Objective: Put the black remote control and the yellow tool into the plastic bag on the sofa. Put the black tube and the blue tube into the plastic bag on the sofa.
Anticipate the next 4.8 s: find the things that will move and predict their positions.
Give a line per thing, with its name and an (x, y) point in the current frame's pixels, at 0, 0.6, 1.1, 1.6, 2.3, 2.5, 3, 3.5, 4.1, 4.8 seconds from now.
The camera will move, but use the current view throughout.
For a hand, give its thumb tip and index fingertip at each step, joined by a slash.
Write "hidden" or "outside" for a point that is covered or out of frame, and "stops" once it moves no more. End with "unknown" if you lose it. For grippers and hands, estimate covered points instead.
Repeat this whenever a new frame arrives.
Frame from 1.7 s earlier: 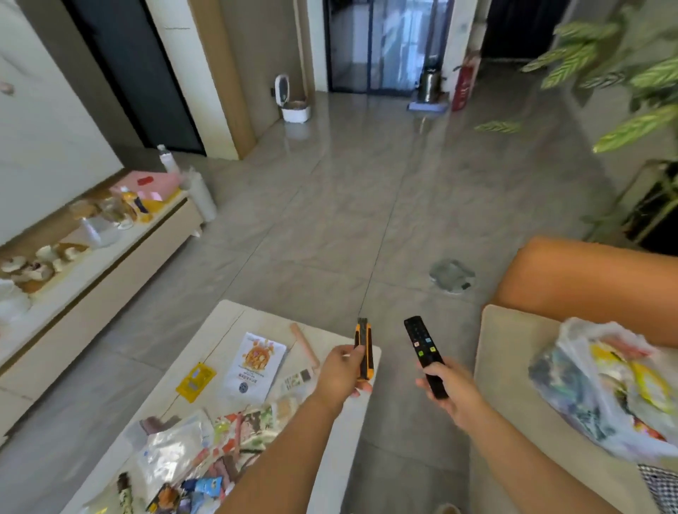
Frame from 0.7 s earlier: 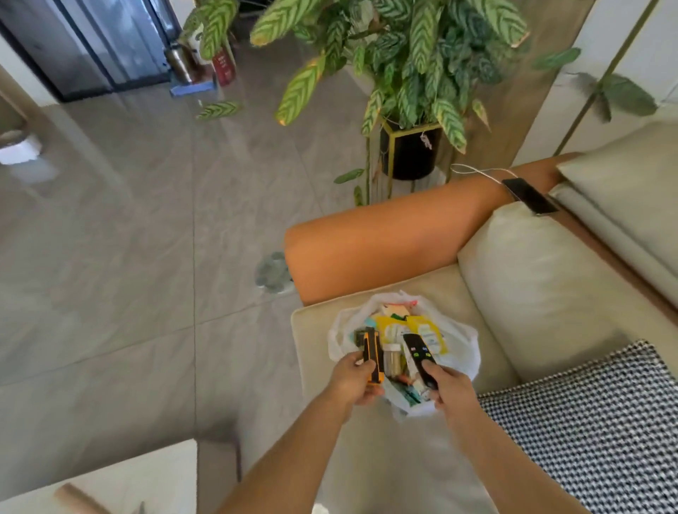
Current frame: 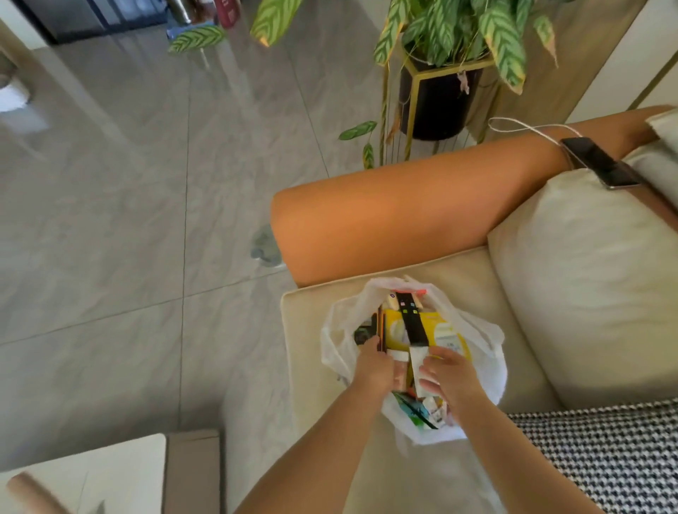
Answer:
left hand: (387, 353)/(394, 341) (305, 451)/(305, 437) outside outside outside outside outside outside outside outside
right hand: (429, 366)/(426, 353) (320, 435)/(316, 434) outside outside outside outside outside outside outside outside

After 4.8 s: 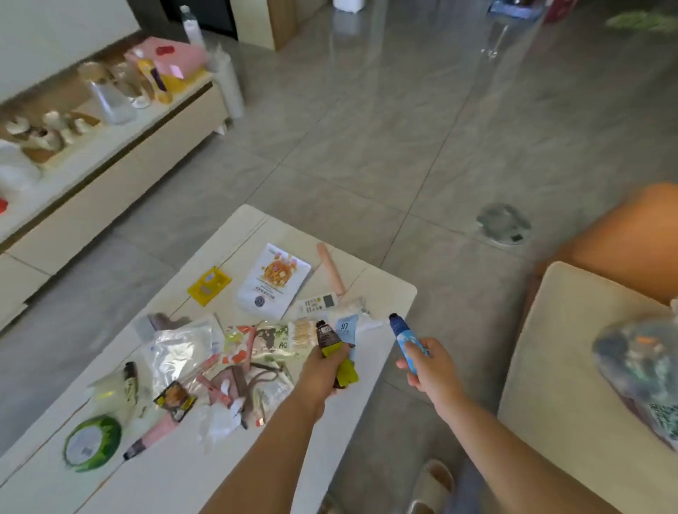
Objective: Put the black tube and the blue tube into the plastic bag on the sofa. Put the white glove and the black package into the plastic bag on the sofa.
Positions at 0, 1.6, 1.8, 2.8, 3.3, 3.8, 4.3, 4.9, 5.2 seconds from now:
dark tube with yellow-green end: (336, 352) outside stops
blue tube: (408, 341) outside stops
light blue tube with black cap: (346, 331) outside outside hidden hidden hidden hidden hidden hidden
white glove: (222, 422) (222, 422) (222, 422) (222, 422) (222, 422) (222, 422) (228, 406) (214, 427) (204, 430)
left hand: (347, 346)/(348, 347) outside outside (419, 412)/(415, 415) (255, 472)/(259, 472) (202, 444)/(200, 435) (223, 408)/(210, 398) (196, 435)/(199, 426) (190, 434)/(187, 434)
right hand: (405, 341)/(406, 349) outside outside (443, 389)/(440, 392) (282, 438)/(287, 440) (228, 406)/(233, 409) (210, 383)/(213, 370) (197, 364)/(198, 357) (203, 361)/(209, 354)

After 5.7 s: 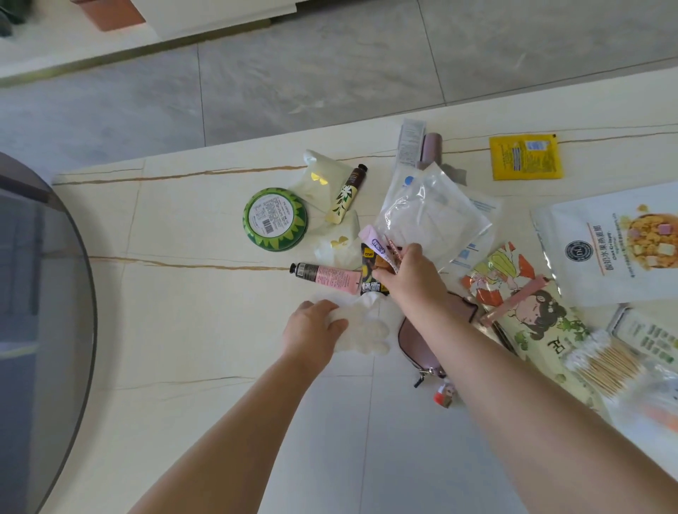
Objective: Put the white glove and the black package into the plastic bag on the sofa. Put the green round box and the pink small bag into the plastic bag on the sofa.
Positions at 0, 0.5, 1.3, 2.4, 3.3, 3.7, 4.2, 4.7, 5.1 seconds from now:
white glove: (362, 326) (363, 287) (460, 360) hidden hidden hidden hidden hidden hidden
black snack packet: (375, 269) (409, 283) (551, 385) hidden hidden hidden hidden hidden hidden
pink stick sachets: (380, 247) (419, 263) (576, 363) hidden hidden hidden hidden hidden hidden
left hand: (341, 316)/(336, 309) (340, 277)/(330, 261) (470, 370)/(460, 358) unknown
right hand: (378, 266)/(402, 258) (405, 279)/(425, 276) (547, 389)/(550, 361) unknown

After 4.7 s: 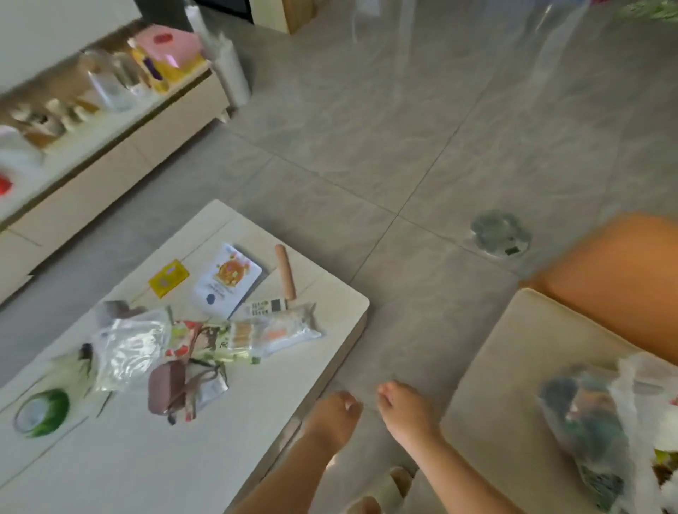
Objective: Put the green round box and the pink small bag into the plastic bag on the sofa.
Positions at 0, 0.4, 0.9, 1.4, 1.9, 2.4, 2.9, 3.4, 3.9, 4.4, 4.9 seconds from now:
green round tin: (41, 412) (41, 412) (41, 412) (41, 412) (41, 412) (41, 412) (37, 418) (32, 432) outside (110, 375) (522, 405)
small pink zip pouch: (167, 387) (167, 387) (167, 387) (163, 390) (170, 396) (134, 409) (134, 412) (136, 405) (138, 391) (274, 346) (562, 377)
left hand: (356, 397)/(356, 399) (215, 418)/(221, 421) (96, 458)/(108, 463) (84, 439)/(93, 437) (94, 432)/(100, 430) (35, 427)/(29, 419) (55, 413)/(12, 411) (34, 425)/outside outside (83, 332)/(147, 347) (494, 335)/(521, 377)
right hand: (379, 387)/(379, 389) (238, 400)/(240, 411) (125, 424)/(135, 424) (134, 407)/(148, 403) (150, 395)/(155, 388) (110, 406)/(115, 392) (113, 408)/(116, 391) (109, 406)/(115, 394) (93, 398)/(108, 389) (261, 384)/(267, 369) (635, 437)/(628, 427)

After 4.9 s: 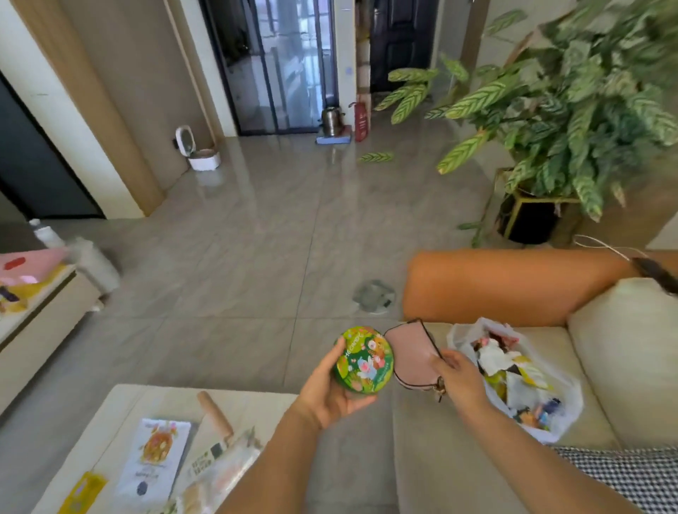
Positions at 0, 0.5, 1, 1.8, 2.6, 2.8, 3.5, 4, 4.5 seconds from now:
green round tin: (363, 360) (472, 340) (509, 350) (543, 357) stops
small pink zip pouch: (413, 355) (511, 387) (543, 397) (538, 403) stops
white plastic bag: (516, 379) (516, 379) (516, 379) (516, 379) (510, 375) (508, 376) (509, 378) (532, 374) (526, 380)
left hand: (348, 341)/(370, 355) (467, 337)/(469, 344) (509, 345)/(493, 345) (535, 357)/(525, 338) (531, 326)/(528, 323) (528, 369)/(532, 341) (481, 346)/(470, 343) (487, 312)/(479, 312) (486, 324)/(475, 315)
right hand: (432, 358)/(431, 357) (530, 399)/(527, 407) (561, 409)/(553, 410) (569, 391)/(596, 394) (587, 372)/(589, 377) (575, 369)/(579, 376) (574, 358)/(568, 362) (638, 349)/(628, 355) (599, 362)/(622, 359)

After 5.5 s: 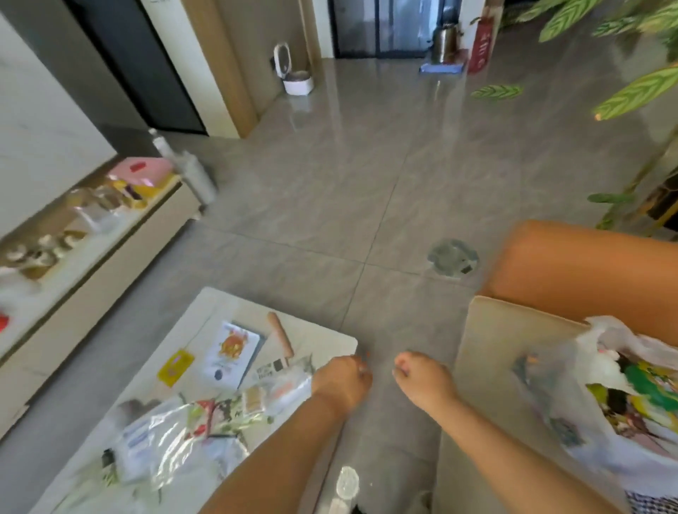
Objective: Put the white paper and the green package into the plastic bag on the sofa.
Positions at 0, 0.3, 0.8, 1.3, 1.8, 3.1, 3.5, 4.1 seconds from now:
white sheet in clear wrapper: (178, 440) (178, 440) (178, 440) (178, 440) (178, 440) (176, 449) (183, 443) (133, 442)
green illustrated package: (225, 414) (225, 414) (225, 414) (225, 414) (225, 414) (213, 421) (212, 427) (186, 409)
small pale green sachet: hidden (140, 498) (140, 498) (140, 498) (136, 502) (145, 478) (155, 463) (106, 476)
slim pink stick: hidden hidden (204, 424) (204, 424) (204, 424) (212, 416) (209, 421) (183, 389)
left hand: (367, 369)/(364, 369) (244, 449)/(247, 443) outside outside (133, 512)/(122, 509) (141, 469)/(131, 484) (155, 453)/(137, 465) (110, 467)/(99, 475)
right hand: (396, 364)/(396, 362) (278, 426)/(281, 420) outside/(181, 513) (183, 497)/(188, 498) outside/(194, 494) (202, 423)/(209, 405) (203, 430)/(211, 407) (169, 402)/(183, 397)

